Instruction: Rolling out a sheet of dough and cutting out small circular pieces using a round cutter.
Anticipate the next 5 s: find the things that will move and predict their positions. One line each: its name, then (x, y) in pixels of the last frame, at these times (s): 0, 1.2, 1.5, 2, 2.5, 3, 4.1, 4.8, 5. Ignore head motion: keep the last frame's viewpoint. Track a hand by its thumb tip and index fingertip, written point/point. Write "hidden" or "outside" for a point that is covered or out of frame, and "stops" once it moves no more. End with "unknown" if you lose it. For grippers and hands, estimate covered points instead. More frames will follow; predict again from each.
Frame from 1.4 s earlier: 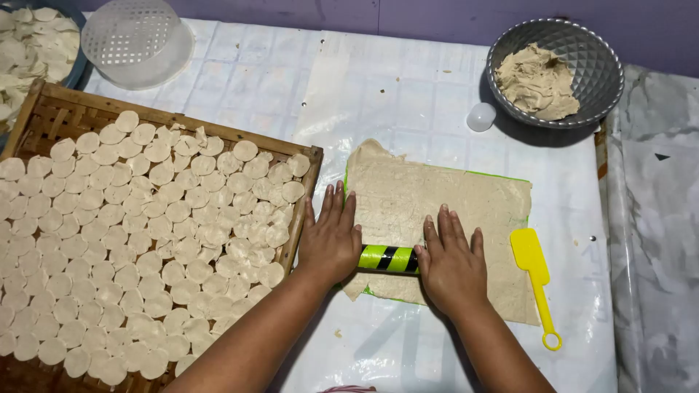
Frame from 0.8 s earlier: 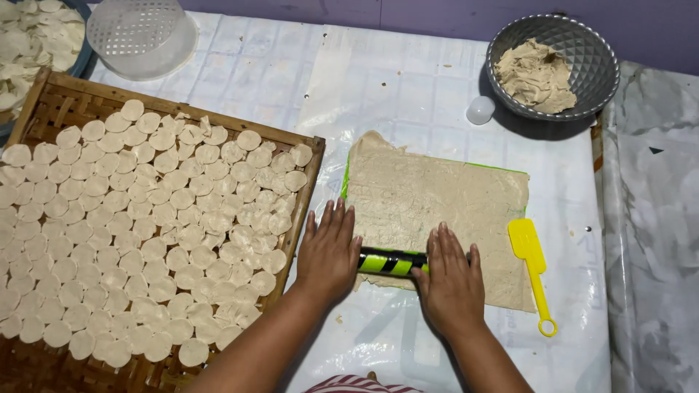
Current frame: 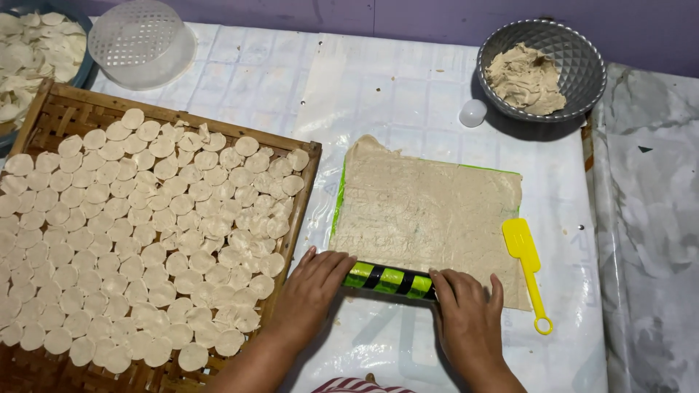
green and black striped rolling pin: (389, 281) (401, 278) (403, 267) (541, 215) (575, 167) (577, 187) stops
small white round cutter: (473, 112) (473, 112) (473, 112) (473, 112) (473, 112) hidden (337, 267) (338, 271) (360, 247)
left hand: (328, 287)/(347, 255) (350, 282)/(354, 250) (352, 267)/(365, 239) (351, 251)/(337, 216) (326, 255)/(312, 227) (312, 252)/(307, 225) (314, 259)/(310, 231) stops
right hand: (436, 305)/(435, 270) (431, 303)/(429, 267) (451, 292)/(438, 257) (539, 278)/(578, 256) (560, 207)/(603, 191) (467, 128)/(455, 107) (346, 281)/(332, 256) (346, 281)/(339, 256) (360, 261)/(358, 230)

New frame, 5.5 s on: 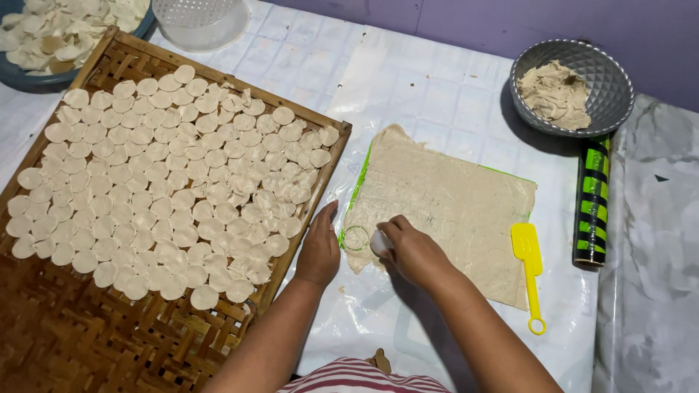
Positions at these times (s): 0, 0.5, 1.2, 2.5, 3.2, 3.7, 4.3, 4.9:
small white round cutter: (381, 242) (380, 244) (408, 252) (435, 263) (467, 257) (461, 272) (493, 266) (491, 281)
right hand: (384, 254)/(379, 228) (382, 254)/(379, 232) (409, 264)/(408, 236) (434, 275)/(434, 248) (464, 272)/(468, 243) (457, 285)/(462, 257) (490, 277)/(500, 250) (488, 292)/(498, 265)

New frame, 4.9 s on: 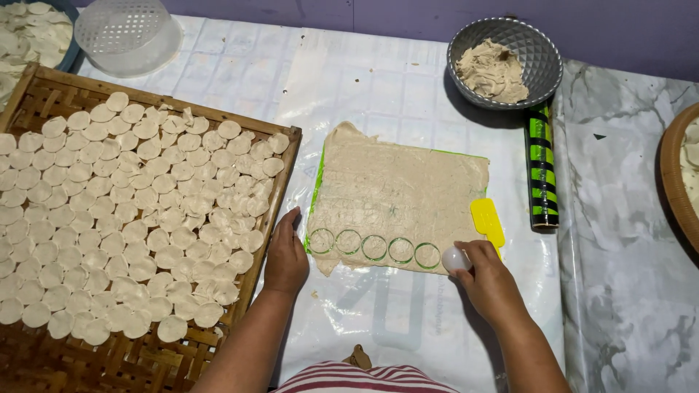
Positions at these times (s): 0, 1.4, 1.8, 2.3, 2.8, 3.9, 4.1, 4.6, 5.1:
small white round cutter: (454, 260) (450, 257) (456, 254) (481, 262) (478, 261) (425, 256) (422, 282) (442, 309) (477, 249)
right hand: (454, 271)/(459, 244) (449, 268)/(448, 240) (459, 260)/(466, 236) (480, 270)/(488, 244) (478, 269)/(486, 245) (422, 276)/(426, 249) (418, 287)/(432, 280) (442, 297)/(463, 291) (469, 260)/(481, 230)

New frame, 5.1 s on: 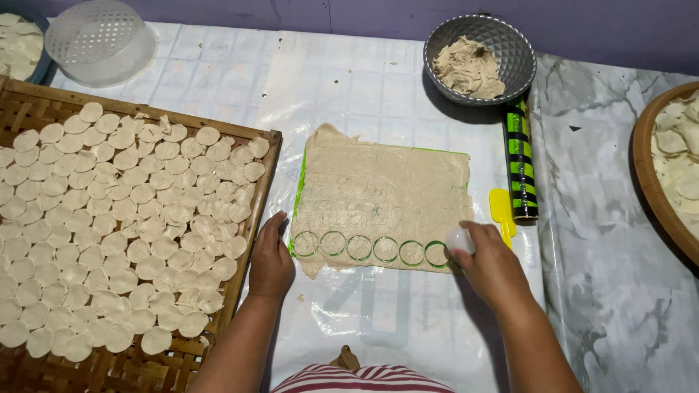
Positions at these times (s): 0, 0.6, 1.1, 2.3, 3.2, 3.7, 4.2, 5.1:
small white round cutter: (459, 242) (450, 231) (451, 230) (427, 230) (404, 230) (399, 226) (373, 223) (364, 217)
right hand: (452, 253)/(462, 223) (448, 241)/(454, 216) (449, 240)/(455, 215) (428, 244)/(427, 218) (405, 240)/(400, 217) (399, 236)/(395, 211) (373, 236)/(368, 214) (365, 228)/(366, 203)

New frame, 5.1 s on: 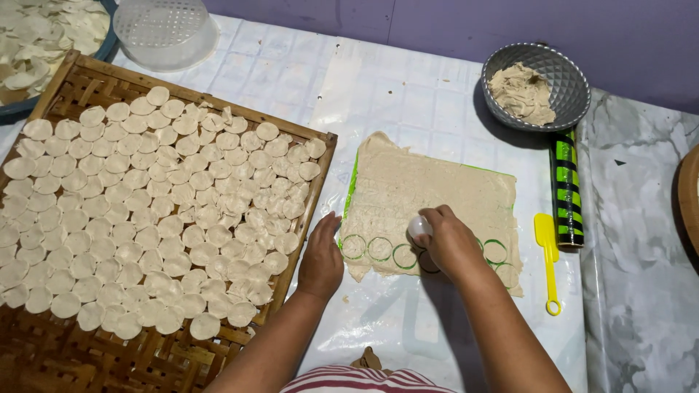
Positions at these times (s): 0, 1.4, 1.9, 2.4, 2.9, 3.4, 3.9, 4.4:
small white round cutter: (419, 228) (384, 220) (372, 225) (372, 225) (362, 203) (360, 205) (372, 187) (387, 210)
right hand: (420, 238)/(422, 215) (394, 230)/(379, 205) (379, 231)/(369, 216) (376, 236)/(370, 216) (373, 209)/(362, 186) (366, 210)/(362, 197) (372, 196)/(372, 173) (400, 214)/(379, 198)

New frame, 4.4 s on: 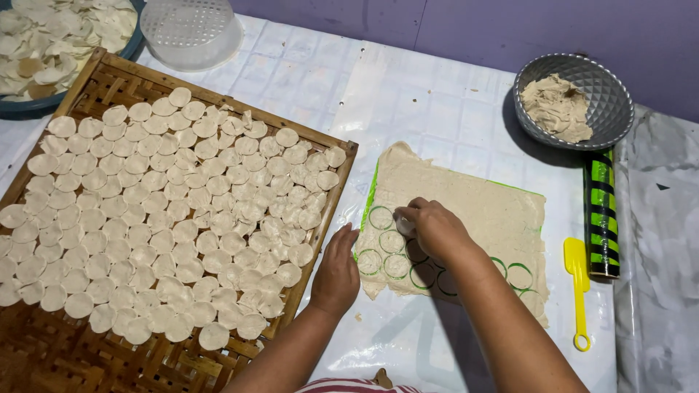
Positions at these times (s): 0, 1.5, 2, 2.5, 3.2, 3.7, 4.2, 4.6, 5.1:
small white round cutter: (405, 225) (434, 220) (429, 227) (432, 225) (459, 236) (455, 233) (474, 226) (487, 240) (481, 240)
right hand: (418, 230)/(397, 212) (436, 228)/(433, 202) (430, 234)/(434, 220) (419, 224)/(446, 228) (469, 248)/(456, 224) (446, 240)/(471, 236) (464, 224)/(492, 233) (495, 256)/(489, 226) (478, 249)/(493, 241)

